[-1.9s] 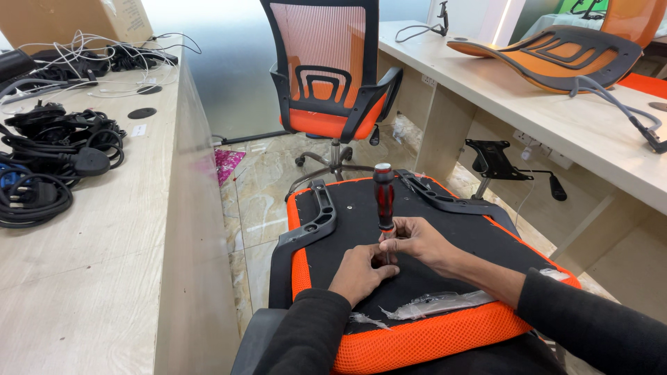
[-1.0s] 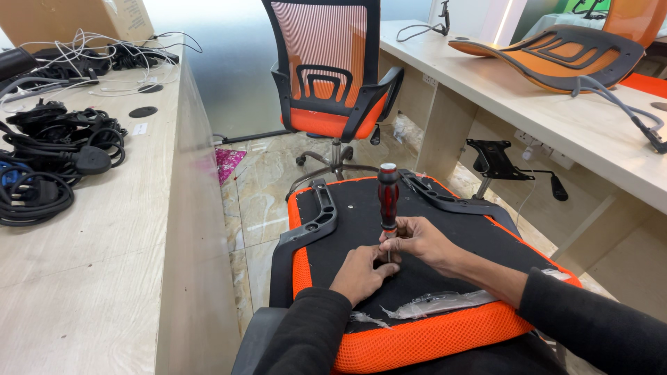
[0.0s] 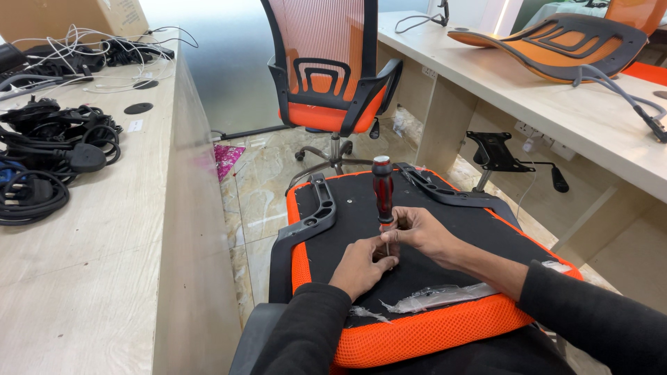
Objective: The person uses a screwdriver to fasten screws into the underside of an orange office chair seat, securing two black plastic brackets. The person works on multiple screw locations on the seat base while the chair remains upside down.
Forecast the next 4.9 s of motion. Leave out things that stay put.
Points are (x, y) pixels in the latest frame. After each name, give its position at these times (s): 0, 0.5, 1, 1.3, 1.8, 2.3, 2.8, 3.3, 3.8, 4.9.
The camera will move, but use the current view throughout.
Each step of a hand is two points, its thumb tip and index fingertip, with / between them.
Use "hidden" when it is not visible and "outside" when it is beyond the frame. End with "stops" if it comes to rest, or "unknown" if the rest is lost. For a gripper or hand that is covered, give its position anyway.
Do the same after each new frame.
red and black screwdriver: (385, 208) (384, 207) (384, 208) (383, 209) (382, 208) (386, 207) (401, 198) (368, 180) (330, 151) (327, 142)
left hand: (395, 259)/(396, 255) (392, 257)/(396, 253) (394, 260)/(396, 256) (392, 260)/(393, 257) (391, 259)/(393, 256) (394, 259)/(392, 257) (323, 213)/(297, 215) (311, 211)/(301, 219) (314, 213)/(312, 209) (306, 203)/(312, 193)
right hand: (382, 236)/(386, 232) (383, 233)/(384, 229) (383, 237)/(378, 234) (382, 232)/(373, 223) (378, 217)/(371, 212) (377, 215)/(372, 206) (396, 197)/(388, 204) (366, 185)/(357, 185) (322, 171)/(320, 164) (317, 161)/(317, 152)

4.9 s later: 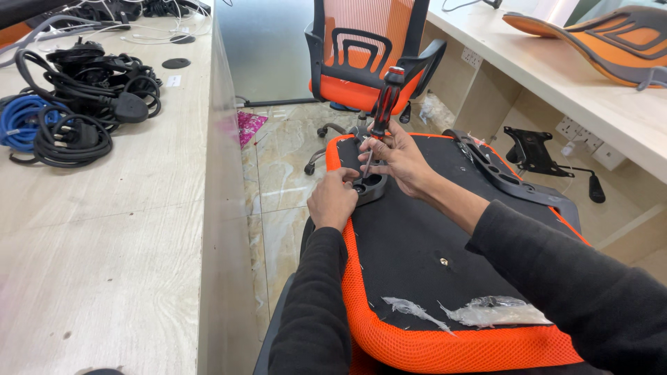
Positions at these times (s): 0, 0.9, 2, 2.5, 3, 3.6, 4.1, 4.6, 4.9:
red and black screwdriver: (381, 120) (403, 122) (379, 124) (350, 128) (344, 131) (352, 129) (343, 130) (343, 134) (337, 130)
orange chair seat with black underside: (456, 242) (469, 237) (457, 240) (435, 239) stops
left hand: (348, 183)/(355, 173) (363, 176)/(356, 180) (347, 185)/(337, 184) (323, 192)/(313, 191) (323, 193)/(312, 192) (345, 185)/(343, 176) (342, 177)/(343, 178) (346, 181)/(345, 183) (342, 180)/(339, 180)
right hand: (369, 140)/(368, 131) (388, 139)/(389, 131) (369, 144)/(367, 134) (339, 150)/(338, 141) (335, 155)/(333, 144) (351, 121)/(340, 131) (333, 111)/(331, 123) (323, 108)/(345, 129) (316, 128)/(327, 122)

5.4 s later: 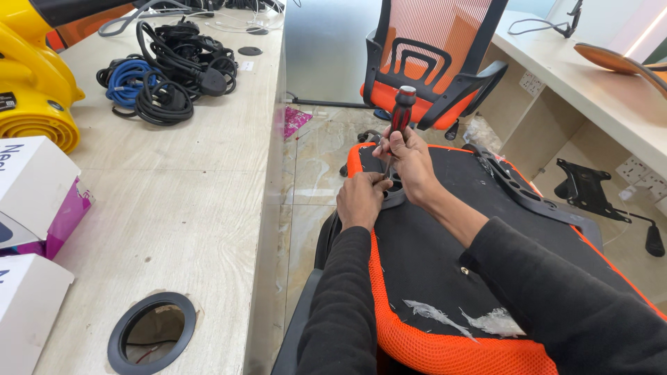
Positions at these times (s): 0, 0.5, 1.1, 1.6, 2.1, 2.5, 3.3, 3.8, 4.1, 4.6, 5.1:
red and black screwdriver: (397, 130) (388, 131) (388, 131) (389, 130) (392, 131) (389, 131) (391, 131) (397, 130) (382, 131) stops
right hand: (393, 127)/(384, 132) (388, 142)/(384, 137) (389, 142)/(377, 143) (390, 142)/(380, 141) (393, 141)/(379, 143) (383, 148)/(383, 143) (391, 143)/(381, 140) (388, 147)/(390, 140) (386, 145)/(377, 142) (381, 147)/(380, 141) (379, 146)/(380, 143)

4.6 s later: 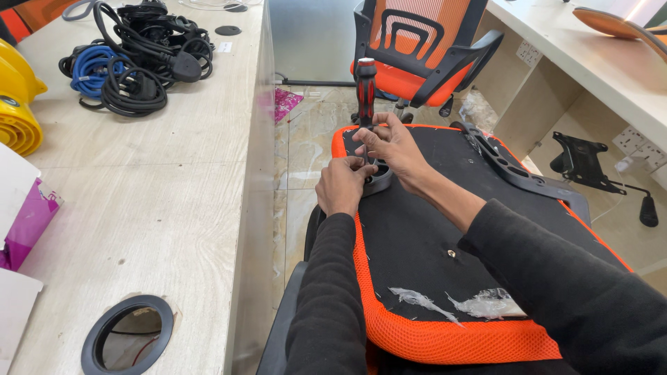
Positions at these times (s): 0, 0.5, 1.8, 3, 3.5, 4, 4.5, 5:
red and black screwdriver: (366, 112) (368, 114) (374, 112) (373, 114) (375, 112) (371, 110) (384, 108) (386, 107)
right hand: (368, 130)/(367, 124) (366, 129)/(367, 125) (372, 124)/(365, 123) (371, 126)/(361, 124) (374, 125)/(367, 121) (370, 125)/(361, 113) (381, 122)/(372, 111) (384, 123)/(374, 109)

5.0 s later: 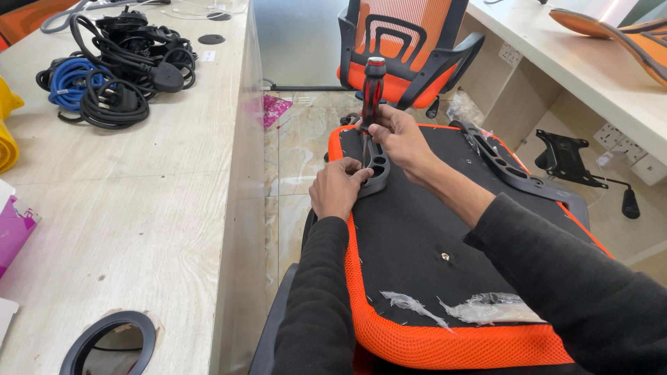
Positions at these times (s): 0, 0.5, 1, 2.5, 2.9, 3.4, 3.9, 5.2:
right hand: (369, 126)/(359, 113) (361, 130)/(354, 112) (362, 134)/(352, 118) (353, 134)/(349, 123) (359, 129)/(350, 117) (354, 130)/(350, 119) stops

